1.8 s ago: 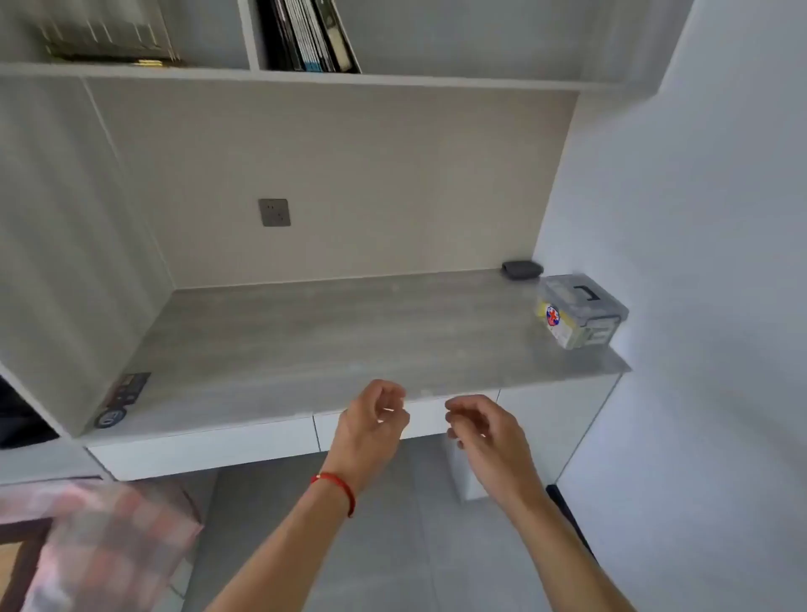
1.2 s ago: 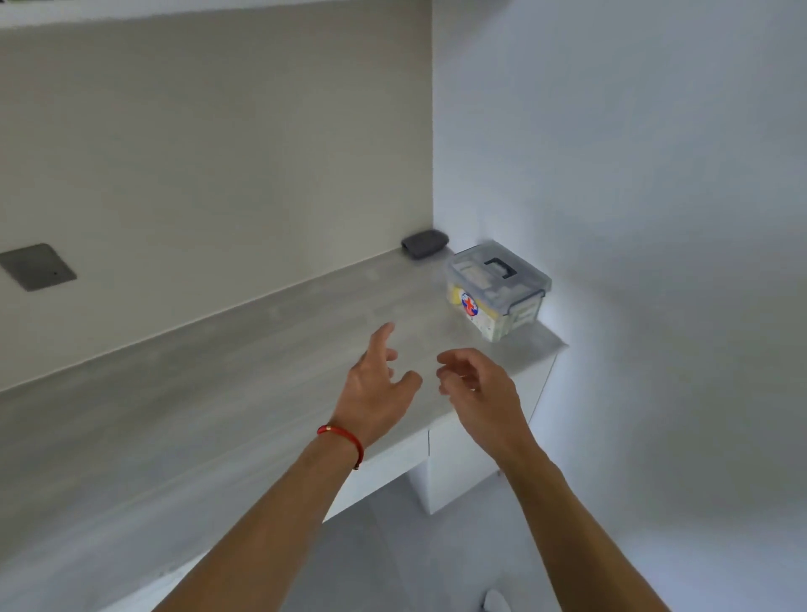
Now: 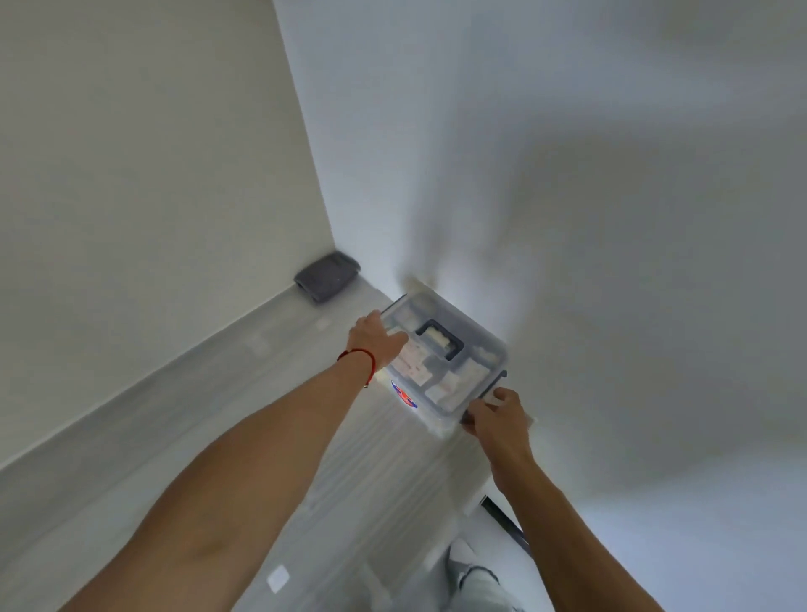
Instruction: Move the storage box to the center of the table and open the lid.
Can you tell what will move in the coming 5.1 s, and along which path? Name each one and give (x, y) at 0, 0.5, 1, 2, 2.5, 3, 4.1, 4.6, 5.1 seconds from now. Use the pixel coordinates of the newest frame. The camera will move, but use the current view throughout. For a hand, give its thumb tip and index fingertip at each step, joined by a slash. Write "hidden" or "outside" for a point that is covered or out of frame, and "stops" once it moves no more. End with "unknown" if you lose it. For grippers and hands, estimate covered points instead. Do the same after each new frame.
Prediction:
clear plastic storage box: (436, 367) (345, 414) (290, 467) (282, 472) stops
clear lid with dark handle: (440, 352) (339, 402) (278, 462) (270, 466) (270, 466) (270, 466) (240, 471) (176, 381) (203, 393)
gray compartment tray: (439, 357) (340, 407) (281, 464) stops
left hand: (402, 334)/(382, 321) (266, 433)/(268, 438) (199, 520)/(209, 527) (278, 467)/(266, 429) (192, 518)/(209, 521) (171, 549)/(195, 552) (199, 513)/(201, 495) (120, 393)/(125, 412) (124, 426)/(181, 439)
right hand: (470, 404)/(489, 392) (400, 377)/(398, 365) (343, 395)/(340, 397) (381, 406)/(362, 390) (260, 490)/(238, 453) (253, 491)/(235, 454) (302, 408)/(312, 406) (251, 332)/(266, 336) (275, 346)/(275, 363)

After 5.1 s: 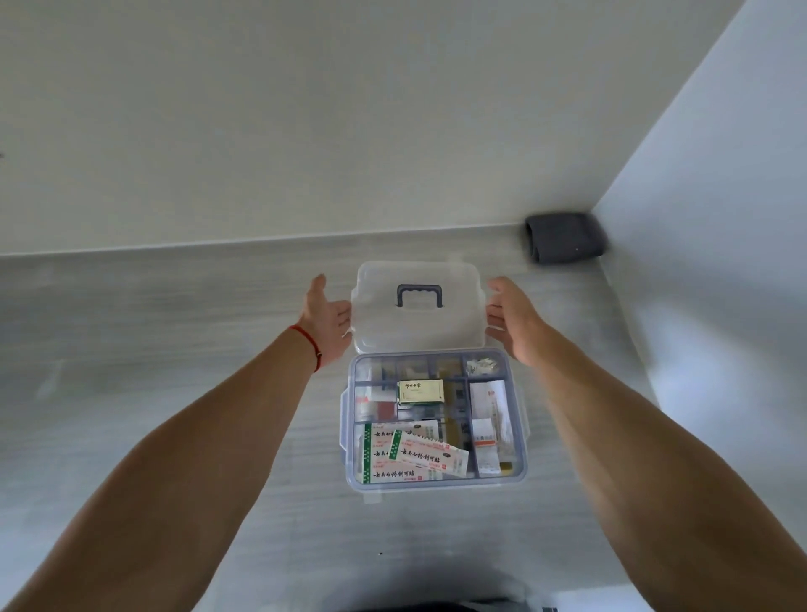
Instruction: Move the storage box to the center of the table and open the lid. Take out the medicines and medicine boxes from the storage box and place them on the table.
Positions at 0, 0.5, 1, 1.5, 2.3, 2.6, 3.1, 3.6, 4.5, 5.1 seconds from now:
clear lid with dark handle: (419, 305) (411, 331) stops
gray compartment tray: (436, 418) (436, 418) (436, 418) (435, 417) (442, 399) (428, 339) (423, 282) (421, 297) (414, 303) (414, 303)
yellow medicine box: hidden hidden hidden hidden (476, 426) (476, 426) (476, 426) (476, 426) (461, 389) (449, 406)
left hand: (328, 276)/(355, 312) (326, 314)/(345, 327) (316, 403)/(342, 410) (342, 406)/(353, 427) (346, 400)/(357, 393) (337, 344)/(329, 327) (352, 278)/(361, 285) (369, 288)/(373, 293) (373, 443)/(385, 420) (400, 432)/(404, 407)
right hand: (486, 288)/(475, 304) (499, 313)/(494, 318) (530, 394)/(510, 400) (527, 407)/(512, 400) (521, 397)/(524, 372) (506, 340)/(503, 306) (492, 275)/(476, 278) (485, 291)/(467, 293) (438, 426)/(460, 392) (424, 424)/(467, 371)

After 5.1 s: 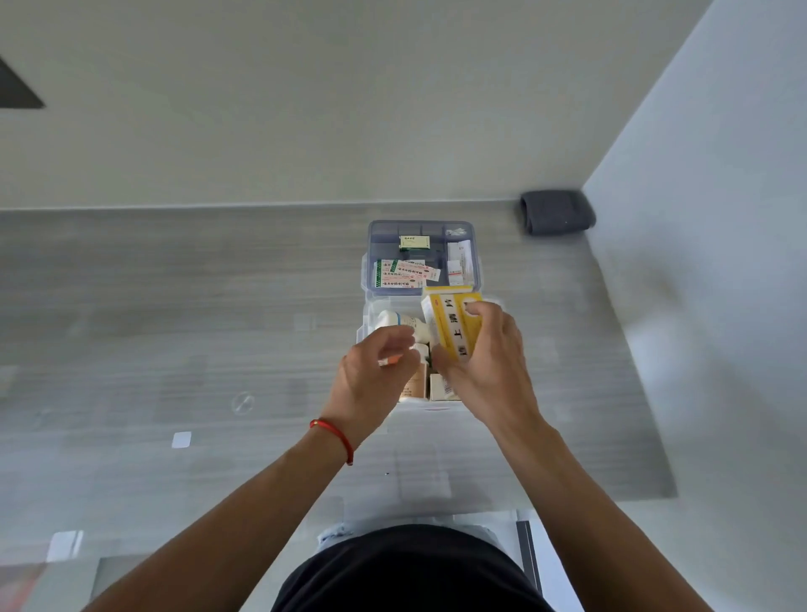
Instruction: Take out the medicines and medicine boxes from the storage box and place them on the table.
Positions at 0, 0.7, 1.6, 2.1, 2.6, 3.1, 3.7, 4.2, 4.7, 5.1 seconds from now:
yellow medicine box: (455, 327) (310, 367) (312, 382) stops
white pill bottle: (398, 324) (393, 323) (415, 318) (308, 295) (328, 312) stops
tan-label bottle with white cap: (417, 375) (417, 375) (417, 375) (417, 375) (417, 375) (417, 375) (413, 372) (405, 351) (284, 304) (296, 306)
left hand: (411, 352)/(415, 335) (298, 366)/(302, 354) (359, 331)/(362, 316) (296, 304)/(287, 282) (316, 314)/(329, 289) (329, 322)/(342, 298) (377, 383)/(379, 346) (413, 376)/(397, 324) (296, 318)/(277, 297) (310, 318)/(290, 297)
right hand: (432, 348)/(469, 306) (393, 344)/(398, 316) (419, 325)/(432, 292) (449, 328)/(441, 322) (467, 365)/(454, 353) (438, 371)/(432, 350) (408, 369)/(413, 350) (402, 358)/(410, 321) (420, 348)/(414, 334) (376, 370)/(380, 344)

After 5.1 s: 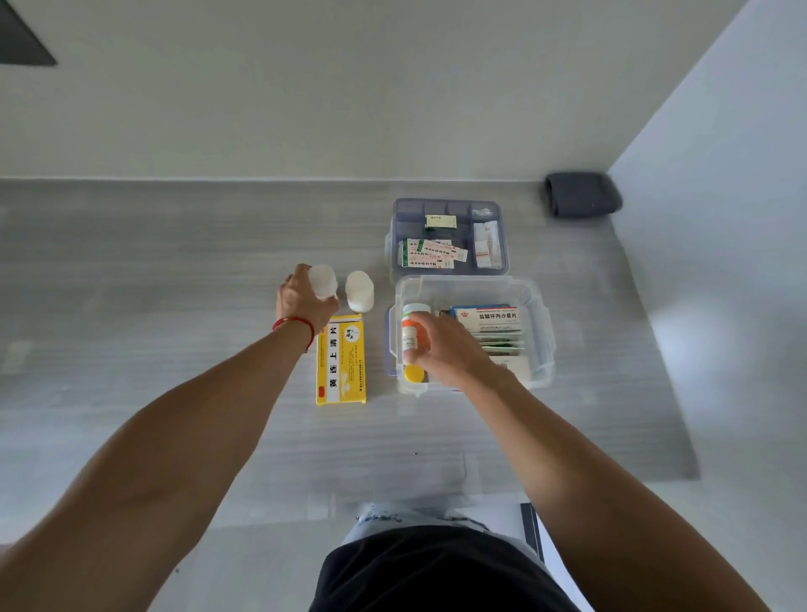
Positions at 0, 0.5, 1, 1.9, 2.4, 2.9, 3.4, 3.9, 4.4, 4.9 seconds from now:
small slim white bottle: (410, 341) (419, 335) (422, 321) (307, 308) stops
slim white medicine box with red stripe: (487, 318) (487, 318) (487, 318) (487, 318) (487, 318) (498, 318) (492, 307) (342, 331) (341, 353) (343, 351)
left hand: (336, 298)/(315, 276) (348, 332)/(347, 304) (382, 328)/(382, 318) (310, 316)/(304, 298) (418, 329)/(429, 321) (452, 335)/(477, 313) (446, 322)/(468, 294) (345, 371)/(328, 341) (355, 381)/(329, 359) (485, 352)/(486, 337)
right hand: (408, 351)/(410, 326) (420, 346)/(420, 325) (417, 330)/(423, 314) (508, 324)/(496, 313) (531, 324)/(519, 313) (534, 337)/(517, 324) (528, 344)/(519, 332) (469, 324)/(462, 304) (517, 339)/(505, 318) (532, 340)/(515, 311)

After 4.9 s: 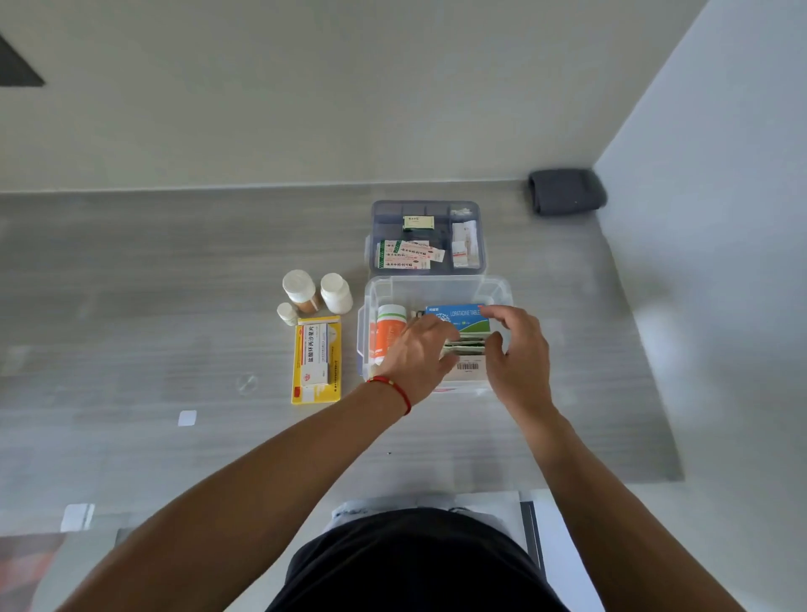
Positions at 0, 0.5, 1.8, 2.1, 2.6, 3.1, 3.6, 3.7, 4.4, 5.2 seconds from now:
bunch of white and green sachets: (467, 344) (461, 342) (447, 308) (357, 319) (243, 372) (269, 362) stops
white carton with pale green end: (468, 368) (468, 368) (468, 368) (468, 368) (468, 368) (468, 368) (455, 367) (454, 366) (412, 324) (266, 415)
left hand: (452, 352)/(454, 336) (449, 357)/(436, 332) (413, 307)/(419, 296) (349, 329)/(346, 312) (243, 374)/(224, 375) (263, 367)/(254, 370) (408, 357)/(421, 352) (412, 365)/(424, 357) (401, 335)/(383, 298) (274, 431)/(249, 409)
right hand: (500, 339)/(482, 310) (500, 342)/(484, 316) (452, 305)/(457, 276) (366, 309)/(369, 301) (388, 299)/(381, 298) (473, 344)/(456, 332) (453, 375)/(448, 354) (453, 374)/(453, 354) (423, 317)/(405, 288) (460, 300)/(447, 296)

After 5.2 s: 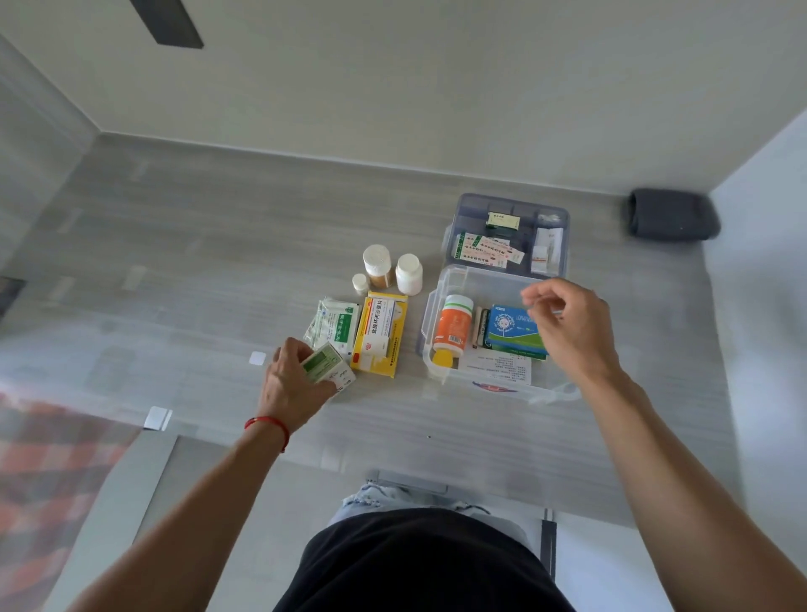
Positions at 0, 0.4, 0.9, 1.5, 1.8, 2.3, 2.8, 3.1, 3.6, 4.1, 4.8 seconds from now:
blue and green medicine box: (516, 332) (511, 326) (508, 328) (426, 357) (393, 411) (406, 406) stops
dark green and white medicine box: hidden hidden hidden (511, 342) (511, 342) (511, 342) (521, 336) (540, 327) (561, 325) (369, 337) (249, 537)
left hand: (330, 387)/(313, 361) (422, 342)/(432, 316) (450, 349)/(461, 332) (402, 351)/(408, 339) (377, 402)/(377, 393) (395, 397)/(398, 364) (428, 354)/(446, 332) (444, 337)/(462, 319) (475, 311)/(487, 291) (442, 321)/(449, 296) (334, 386)/(327, 363)
right hand: (535, 302)/(522, 296) (515, 342)/(515, 318) (504, 349)/(509, 312) (443, 344)/(444, 304) (489, 320)/(483, 308) (545, 334)/(539, 315) (519, 357)/(523, 330) (527, 355)/(532, 317) (527, 365)/(522, 304) (486, 363)/(478, 303) (421, 336)/(408, 315)

